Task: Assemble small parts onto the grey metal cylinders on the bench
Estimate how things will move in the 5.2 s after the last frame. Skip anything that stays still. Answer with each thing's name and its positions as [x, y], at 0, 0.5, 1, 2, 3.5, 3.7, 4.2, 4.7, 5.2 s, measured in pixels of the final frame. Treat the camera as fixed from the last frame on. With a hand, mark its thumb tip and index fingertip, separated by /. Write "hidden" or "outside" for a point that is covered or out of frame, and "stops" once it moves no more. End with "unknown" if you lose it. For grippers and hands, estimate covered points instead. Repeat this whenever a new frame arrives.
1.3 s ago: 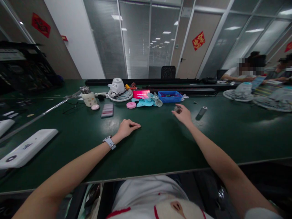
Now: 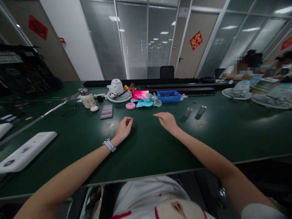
grey metal cylinder: [188, 112] [188, 112] [188, 112] [180, 108] [188, 112] stops
left hand: [132, 120]/[133, 120] [133, 121]/[133, 120] [135, 124]/[135, 122] [140, 124]/[136, 114] [132, 117]/[130, 114] [128, 117]/[126, 116] [129, 118]/[126, 117] [131, 119]/[127, 117] [131, 120]/[128, 118]
right hand: [159, 117]/[152, 116] [190, 106]/[188, 104] [191, 107]/[189, 105] [175, 111]/[179, 110] [183, 114]/[186, 112] [181, 112]/[187, 105] [137, 128]/[138, 126] [190, 106]/[190, 106] [187, 109]/[189, 108]

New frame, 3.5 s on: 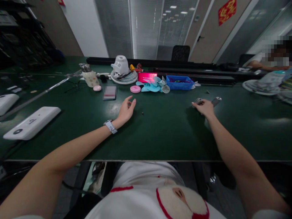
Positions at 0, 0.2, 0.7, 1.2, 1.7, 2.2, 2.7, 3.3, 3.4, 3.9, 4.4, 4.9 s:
grey metal cylinder: [198, 102] [198, 102] [198, 102] [198, 102] [198, 102] [167, 107] [155, 114] [162, 109] [177, 102] [196, 101] stops
left hand: [136, 101]/[134, 98] [132, 100]/[130, 99] [132, 102]/[130, 100] [134, 103]/[131, 101] [135, 104]/[132, 101] [148, 111]/[149, 105] [155, 113]/[155, 111] [144, 114]/[144, 114] [144, 113]/[144, 112] [140, 107]/[139, 106] stops
right hand: [192, 103]/[196, 102] [191, 101]/[200, 94] [141, 114]/[141, 112] [204, 95]/[203, 95] [199, 98]/[201, 98] [164, 109]/[165, 105] [150, 119]/[151, 114] [160, 110]/[160, 106] [172, 103]/[173, 101] [191, 101]/[196, 101] [144, 117]/[143, 112] [189, 96]/[188, 95]

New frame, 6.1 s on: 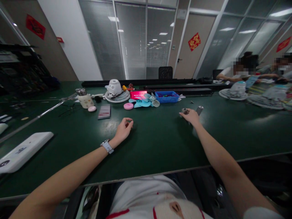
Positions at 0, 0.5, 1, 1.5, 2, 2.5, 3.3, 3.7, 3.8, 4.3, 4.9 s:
grey metal cylinder: [183, 112] [166, 114] [147, 129] [161, 115] [185, 112] [185, 112] [185, 112] [185, 112] [185, 112] [165, 114] [145, 128]
left hand: [133, 122]/[132, 121] [140, 125]/[139, 120] [145, 127]/[147, 125] [138, 130]/[139, 128] [130, 121]/[130, 119] [130, 122]/[129, 120] [131, 124]/[130, 120] [132, 124]/[130, 120] [132, 124]/[130, 120] [139, 126]/[137, 120] [145, 125]/[146, 125]
right hand: [180, 113]/[184, 110] [164, 116]/[166, 113] [143, 134]/[143, 128] [159, 116]/[161, 112] [178, 110]/[187, 103] [143, 136]/[136, 134] [189, 108]/[186, 102] [185, 107]/[191, 100] [183, 109]/[190, 103] [163, 115]/[164, 110] [141, 134]/[141, 118]

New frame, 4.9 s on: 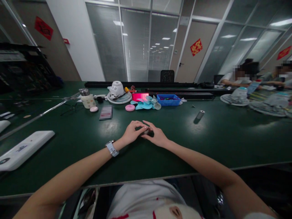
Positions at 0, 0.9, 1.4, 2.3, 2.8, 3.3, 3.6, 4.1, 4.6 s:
grey metal cylinder: [146, 130] [189, 115] [188, 116] [188, 116] [188, 116] [188, 116] [180, 115] [147, 131] [146, 131]
tiny dark metal part: [139, 132] [139, 132] hidden hidden hidden hidden hidden hidden [140, 123]
left hand: [146, 127]/[147, 128] [133, 121]/[133, 121] [133, 121]/[132, 122] [134, 122]/[133, 122] [134, 123]/[133, 122] [134, 123]/[133, 122] [138, 125]/[136, 122] [144, 129]/[146, 126] [140, 123]/[140, 124]
right hand: [142, 137]/[143, 121] [186, 115]/[190, 112] [139, 137]/[135, 132] [191, 111]/[189, 109] [191, 111]/[189, 109] [187, 114]/[190, 111] [175, 116]/[179, 113] [143, 137]/[144, 130] [142, 137]/[144, 130]

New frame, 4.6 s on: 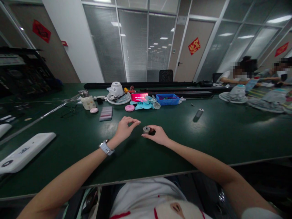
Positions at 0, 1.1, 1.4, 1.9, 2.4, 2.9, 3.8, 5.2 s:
grey metal cylinder: [146, 130] [183, 115] [183, 115] [183, 115] [183, 115] [179, 113] [147, 128] hidden
tiny dark metal part: [140, 122] [138, 131] stops
left hand: [139, 123]/[140, 124] [131, 123]/[134, 123] [132, 124]/[134, 124] [131, 125]/[133, 127] [131, 125]/[133, 126] [134, 125]/[136, 125] [139, 130]/[139, 128] [133, 124]/[135, 124]
right hand: [142, 136]/[144, 130] [143, 135]/[137, 128] [143, 133]/[140, 133] [187, 110]/[186, 109] [186, 110]/[184, 109] [175, 115]/[177, 112] [146, 132]/[144, 125] [174, 111]/[170, 108]

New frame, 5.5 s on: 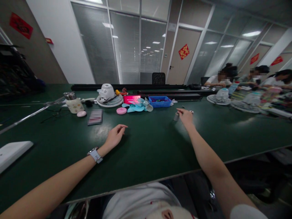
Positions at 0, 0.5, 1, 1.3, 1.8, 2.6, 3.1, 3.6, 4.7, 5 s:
grey metal cylinder: [176, 117] [176, 117] [173, 115] [140, 132] [136, 135] [171, 116] [176, 116] [176, 116] [168, 117] [138, 133]
left hand: [125, 128]/[127, 127] [125, 128]/[127, 128] [127, 128]/[128, 126] [137, 133]/[138, 128] [136, 130]/[137, 129] [131, 132]/[130, 125] [120, 122]/[118, 122] [121, 123]/[118, 122] [126, 125]/[122, 121] [136, 132]/[138, 127]
right hand: [179, 111]/[177, 109] [178, 112]/[176, 109] [168, 116]/[170, 115] [136, 137]/[137, 133] [134, 140]/[134, 134] [169, 117]/[171, 115] [148, 125]/[148, 117] [149, 120]/[148, 120] [165, 118]/[166, 116] [135, 139]/[134, 135]

